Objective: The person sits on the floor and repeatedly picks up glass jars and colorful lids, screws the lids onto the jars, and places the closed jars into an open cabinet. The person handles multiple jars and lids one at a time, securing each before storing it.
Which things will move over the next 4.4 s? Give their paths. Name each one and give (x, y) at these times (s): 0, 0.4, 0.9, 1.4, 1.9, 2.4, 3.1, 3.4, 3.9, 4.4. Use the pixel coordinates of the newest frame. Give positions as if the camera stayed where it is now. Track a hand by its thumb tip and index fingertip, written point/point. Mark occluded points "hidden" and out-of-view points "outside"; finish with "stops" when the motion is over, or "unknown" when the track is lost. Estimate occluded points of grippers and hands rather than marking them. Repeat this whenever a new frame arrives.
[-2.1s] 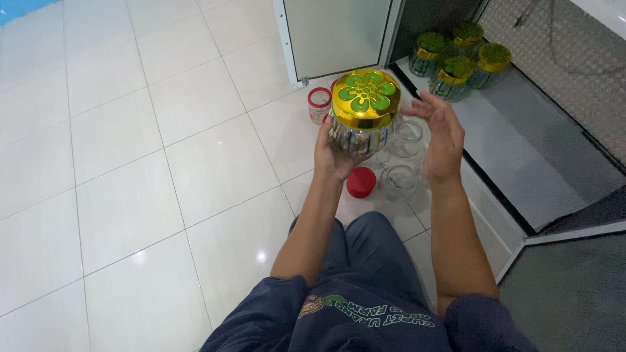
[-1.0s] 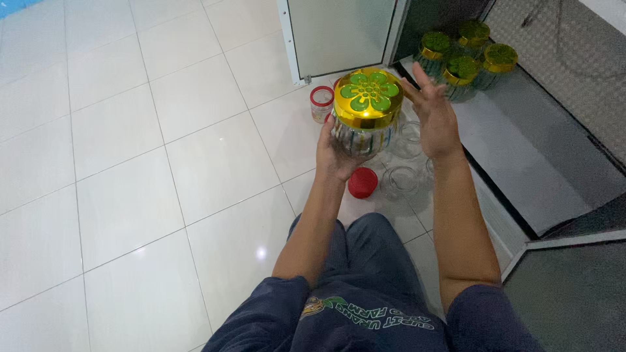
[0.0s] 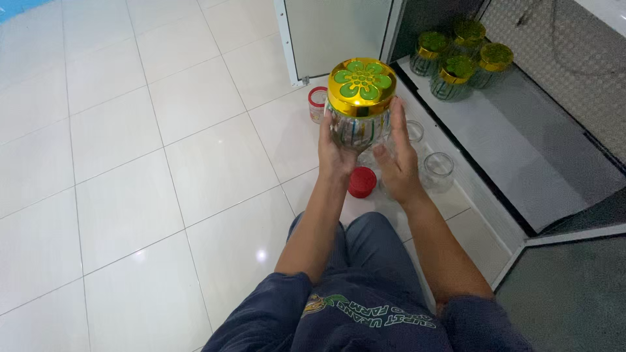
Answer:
striped glass jar with gold flower lid: (360, 104) (361, 100) (369, 103) (373, 100) (378, 104) (383, 107) (392, 108) (400, 100) (387, 104) (393, 116)
left hand: (324, 114)/(343, 102) (323, 112)/(344, 98) (330, 113)/(351, 103) (331, 112)/(359, 102) (335, 108)/(366, 100) (335, 105)/(367, 99) (344, 100)/(351, 105) (376, 120)/(353, 95) (400, 137)/(349, 88) (399, 151)/(360, 100)
right hand: (376, 143)/(399, 100) (384, 134)/(413, 94) (374, 132)/(417, 82) (364, 129)/(416, 80) (423, 94)/(404, 76) (434, 86)/(403, 75) (438, 92)/(418, 79) (445, 94)/(422, 79) (437, 107)/(419, 83) (422, 112)/(425, 64)

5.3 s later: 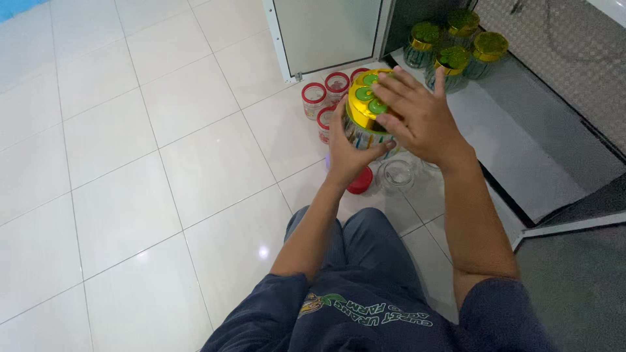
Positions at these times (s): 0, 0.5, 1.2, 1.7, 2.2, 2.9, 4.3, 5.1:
striped glass jar with gold flower lid: (372, 113) (372, 116) (387, 126) (384, 125) (352, 113) (290, 105) (308, 95) (329, 112)
left hand: (391, 144)/(347, 97) (390, 150)/(347, 99) (396, 157)/(354, 103) (391, 158)/(351, 101) (360, 150)/(311, 97) (308, 132)/(250, 91) (322, 128)/(274, 87) (346, 140)/(301, 93)
right hand: (380, 117)/(376, 88) (351, 145)/(344, 91) (343, 104)/(355, 106) (358, 85)/(353, 87) (343, 78)/(323, 68) (305, 91)/(290, 56) (289, 125)/(269, 94) (291, 128)/(286, 95)

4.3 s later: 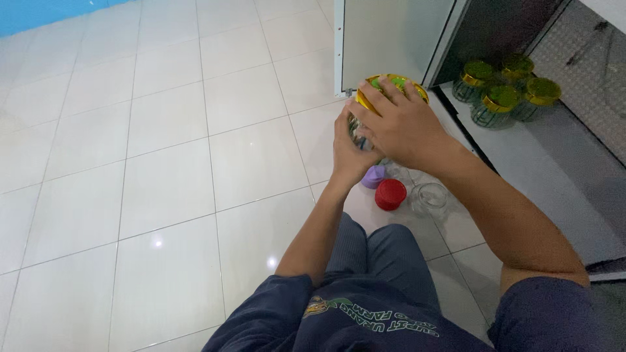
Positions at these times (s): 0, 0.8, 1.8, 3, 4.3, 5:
striped glass jar with gold flower lid: (383, 111) (398, 131) (411, 136) (410, 130) (414, 146) (424, 152)
left hand: (387, 144)/(352, 101) (410, 158)/(375, 110) (414, 168)/(379, 113) (414, 161)/(378, 108) (401, 168)/(391, 124) (405, 174)/(400, 126)
right hand: (362, 135)/(352, 104) (361, 138)/(359, 110) (389, 114)/(384, 98) (447, 133)/(431, 76) (464, 119)/(430, 109) (464, 133)/(440, 121)

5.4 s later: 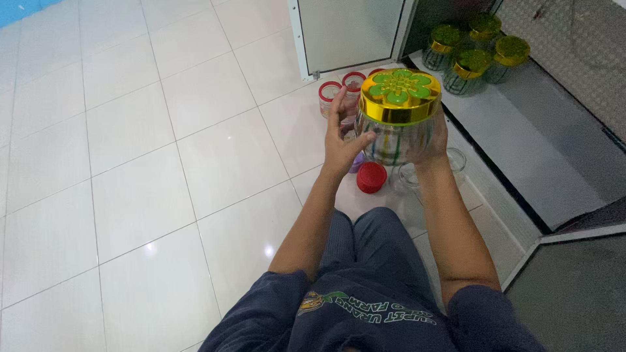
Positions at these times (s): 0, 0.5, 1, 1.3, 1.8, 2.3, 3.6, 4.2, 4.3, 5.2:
striped glass jar with gold flower lid: (397, 115) (384, 113) (380, 114) (378, 113) (374, 111) (372, 107) (428, 89) (481, 78) (485, 77) (516, 72)
left hand: (374, 137)/(342, 92) (392, 144)/(344, 93) (354, 120)/(354, 106) (337, 114)/(367, 104) (345, 116)/(355, 105) (378, 127)/(347, 103) (424, 124)/(394, 85) (467, 116)/(441, 80) (471, 116)/(444, 82) (497, 109)/(478, 91)
right hand: (438, 99)/(416, 86) (433, 98)/(410, 86) (428, 102)/(409, 83) (421, 120)/(412, 84) (402, 124)/(409, 91) (393, 130)/(412, 88) (410, 135)/(444, 97) (452, 122)/(490, 90) (456, 122)/(495, 91) (485, 110)/(529, 98)

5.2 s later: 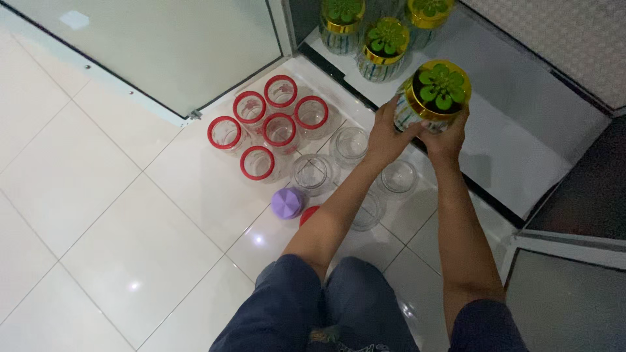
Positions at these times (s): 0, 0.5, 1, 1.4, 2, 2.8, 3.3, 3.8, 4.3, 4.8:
striped glass jar with gold flower lid: (433, 95) (453, 82) (463, 68) (469, 59) (472, 50) (459, 54) (459, 54) (459, 54) (459, 54) hidden
left hand: (422, 127)/(395, 99) (442, 115)/(420, 84) (453, 105)/(441, 75) (456, 99)/(454, 80) (471, 85)/(462, 80) (447, 94)/(437, 86) (423, 109)/(415, 99) (392, 127)/(383, 116) (344, 150)/(338, 138) (305, 183)/(304, 173)
right hand: (409, 122)/(454, 95) (428, 108)/(471, 87) (449, 86)/(483, 79) (455, 80)/(489, 74) (471, 72)/(495, 68) (459, 82)/(497, 74) (437, 111)/(455, 90) (407, 125)/(417, 104) (357, 154)/(360, 138) (321, 203)/(323, 183)

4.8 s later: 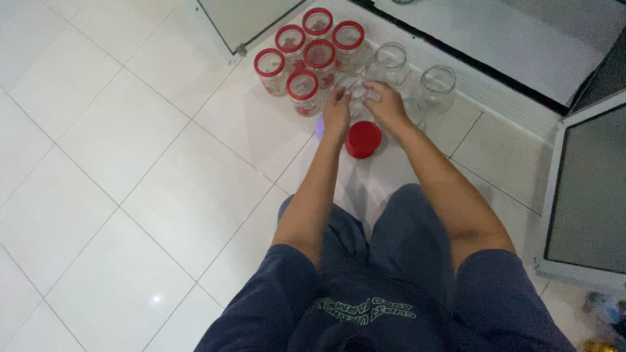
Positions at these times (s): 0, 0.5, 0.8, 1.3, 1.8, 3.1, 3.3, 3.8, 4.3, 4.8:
purple plastic lid: (321, 127) (329, 130) (321, 132) (323, 130) (323, 130) (432, 97) (447, 114) (443, 130) (445, 127) (471, 114)
clear glass jar: (411, 117) (411, 117) (411, 117) (411, 117) (411, 117) (411, 117) (411, 117) (401, 128) (403, 125) (418, 111)
left hand: (347, 94)/(343, 89) (316, 117)/(315, 120) (310, 123)/(312, 128) (310, 125)/(315, 129) (310, 125)/(317, 132) (375, 100)/(380, 106) (385, 93)/(384, 103) (399, 96)/(395, 105) (398, 94)/(390, 112) (397, 88)/(398, 87)
right hand: (364, 102)/(365, 85) (331, 134)/(332, 115) (326, 143)/(324, 121) (328, 153)/(319, 122) (327, 144)/(321, 122) (431, 88)/(442, 83) (461, 105)/(455, 105) (466, 128)/(449, 124) (467, 122)/(450, 119) (497, 111)/(483, 106)

